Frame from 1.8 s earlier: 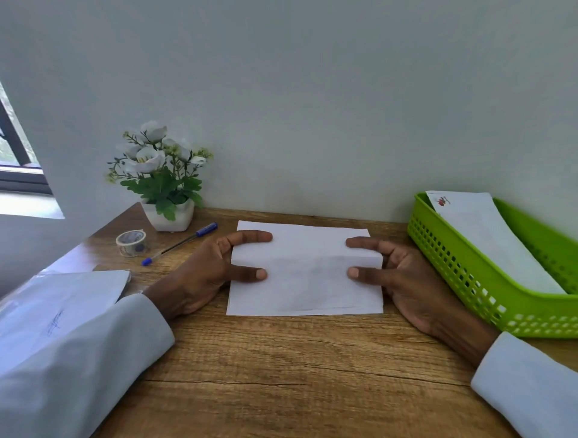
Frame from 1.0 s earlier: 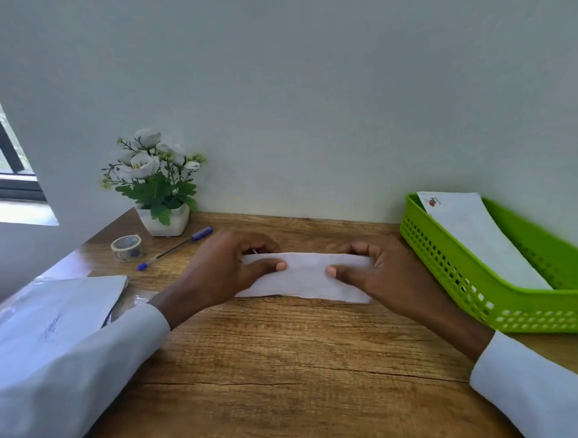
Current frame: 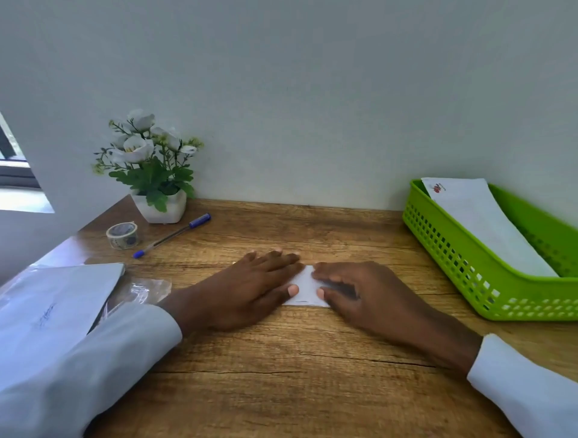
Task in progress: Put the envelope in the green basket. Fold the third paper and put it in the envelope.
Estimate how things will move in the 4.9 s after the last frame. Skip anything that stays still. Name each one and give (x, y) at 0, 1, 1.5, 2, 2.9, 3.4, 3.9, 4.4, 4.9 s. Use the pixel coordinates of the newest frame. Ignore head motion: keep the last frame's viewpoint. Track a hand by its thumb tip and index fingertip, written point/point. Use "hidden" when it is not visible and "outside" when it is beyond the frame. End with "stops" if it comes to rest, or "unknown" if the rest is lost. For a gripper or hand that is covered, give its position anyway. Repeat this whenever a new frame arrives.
folded white paper sheet: (306, 287) (339, 286) (339, 286) (339, 286) (339, 286) (339, 286) (339, 286) hidden hidden
white signed envelope: (43, 321) (43, 321) outside outside (228, 281) (254, 284) (274, 265) (274, 270) (282, 260)
left hand: (294, 289)/(306, 260) (104, 281)/(106, 263) (30, 331)/(2, 295) (22, 300)/(40, 280) (268, 227)/(283, 219) (279, 240)/(289, 215) (316, 305)/(299, 207) (318, 307)/(309, 212) (304, 299)/(307, 208)
right hand: (318, 289)/(310, 265) (138, 279)/(141, 279) (92, 281)/(119, 267) (108, 273)/(124, 247) (309, 233)/(329, 232) (317, 260)/(337, 234) (340, 241)/(349, 224) (321, 258)/(315, 248) (357, 228)/(317, 224)

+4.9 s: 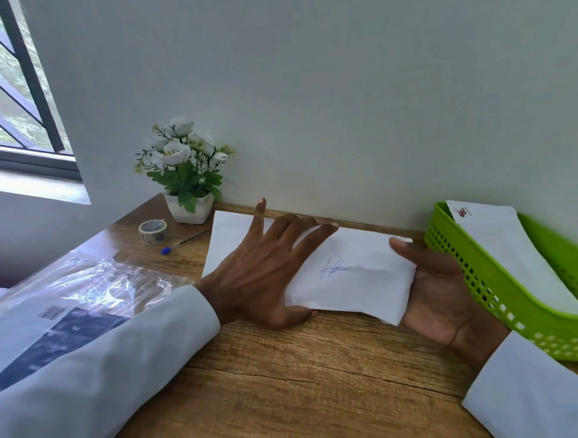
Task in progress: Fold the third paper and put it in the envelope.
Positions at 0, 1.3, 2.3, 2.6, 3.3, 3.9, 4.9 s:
folded white paper sheet: hidden (306, 297) (377, 258) (391, 242) (388, 254) (383, 295) hidden
white signed envelope: (307, 269) (267, 258) (244, 230) (242, 230) (242, 233) (276, 261) (284, 269)
left hand: (321, 310)/(331, 221) (272, 292)/(288, 223) (251, 271)/(257, 197) (250, 269)/(253, 197) (250, 272)/(256, 197) (279, 298)/(305, 224) (295, 308)/(318, 230)
right hand: (381, 245)/(340, 237) (330, 295)/(334, 264) (387, 255)/(374, 229) (407, 239)/(393, 211) (404, 249)/(385, 222) (363, 265)/(355, 239) (359, 274)/(347, 268)

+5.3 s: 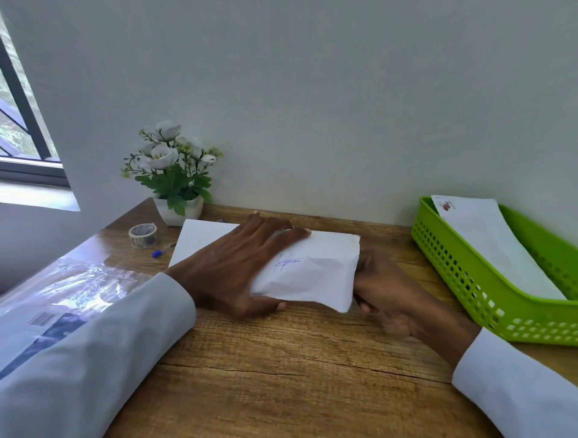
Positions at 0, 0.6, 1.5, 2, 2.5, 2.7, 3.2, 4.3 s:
white signed envelope: (273, 266) (295, 247) (330, 327) (329, 339) (324, 347) (322, 352) (297, 341) (315, 288)
left hand: (289, 303)/(306, 228) (330, 279)/(297, 189) (305, 248)/(312, 227) (308, 249)/(311, 227) (318, 254)/(314, 250) (325, 256)/(318, 253) (306, 242)/(289, 247) (285, 185)/(282, 196)
right hand: (333, 281)/(313, 271) (323, 243)/(323, 228) (341, 246)/(342, 217) (343, 241)/(340, 235) (325, 254)/(324, 245) (318, 258)/(317, 252) (343, 257)/(343, 258) (332, 274)/(322, 264)

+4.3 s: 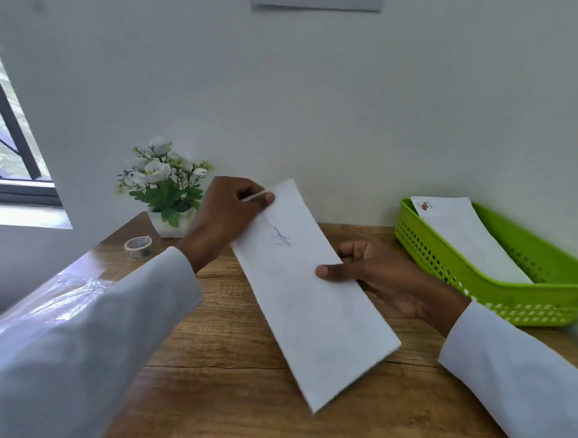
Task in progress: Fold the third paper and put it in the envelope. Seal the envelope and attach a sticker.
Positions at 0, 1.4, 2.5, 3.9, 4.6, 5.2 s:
white signed envelope: (305, 287) (285, 295) (290, 294) stops
roll of stickers: (139, 247) (139, 247) (140, 244) (164, 250) (161, 248) (145, 245)
left hand: (273, 193)/(271, 203) (264, 306)/(260, 265) (144, 247)/(146, 237) (156, 249)/(163, 240) (143, 249)/(154, 243) (132, 249)/(139, 237)
right hand: (320, 273)/(311, 264) (316, 306)/(320, 263) (176, 243)/(172, 237) (177, 241)/(177, 238) (183, 237)/(184, 236) (184, 228)/(188, 226)

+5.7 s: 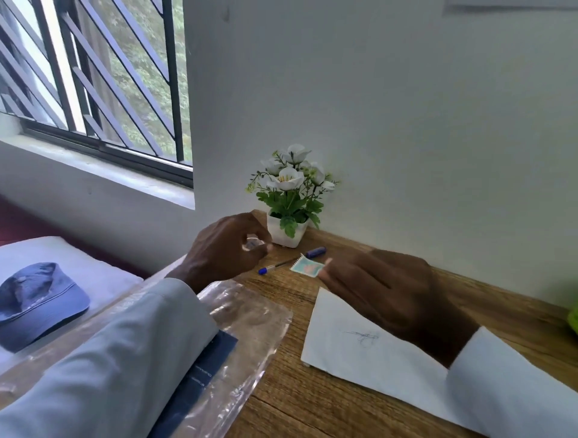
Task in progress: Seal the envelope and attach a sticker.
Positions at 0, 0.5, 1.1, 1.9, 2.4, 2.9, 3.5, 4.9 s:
small teal sticker: (307, 267) (446, 324) (510, 356) (514, 356) (504, 358) (502, 358) (514, 353) (501, 356)
left hand: (273, 247)/(269, 239) (433, 318)/(420, 332) (491, 340)/(484, 346) (497, 358)/(482, 340) (488, 341)/(483, 345) (494, 346)/(481, 348) (486, 340)/(477, 337) (494, 346)/(484, 345)
right hand: (327, 278)/(329, 264) (472, 346)/(480, 333) (539, 353)/(531, 344) (522, 358)/(546, 355) (515, 359)/(542, 355) (511, 357)/(536, 357) (515, 352)/(532, 346) (496, 356)/(521, 345)

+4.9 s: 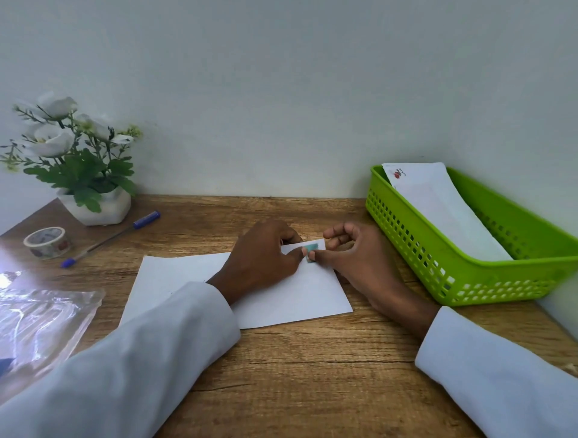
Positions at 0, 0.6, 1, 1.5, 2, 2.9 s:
white signed envelope: (248, 301) (247, 302) (249, 303) (251, 279) (290, 180) (464, 198)
small teal sticker: (311, 252) (315, 255) (315, 250) (317, 235) (317, 54) (404, 137)
left hand: (306, 247)/(303, 248) (317, 255)/(302, 257) (305, 233)/(298, 250) (280, 230)/(260, 243) (275, 104)/(287, 117) (416, 169)/(405, 179)
right hand: (306, 254)/(323, 238) (313, 248)/(318, 244) (308, 244)/(311, 246) (316, 240)/(316, 236) (345, 181)/(336, 176) (480, 165)/(481, 161)

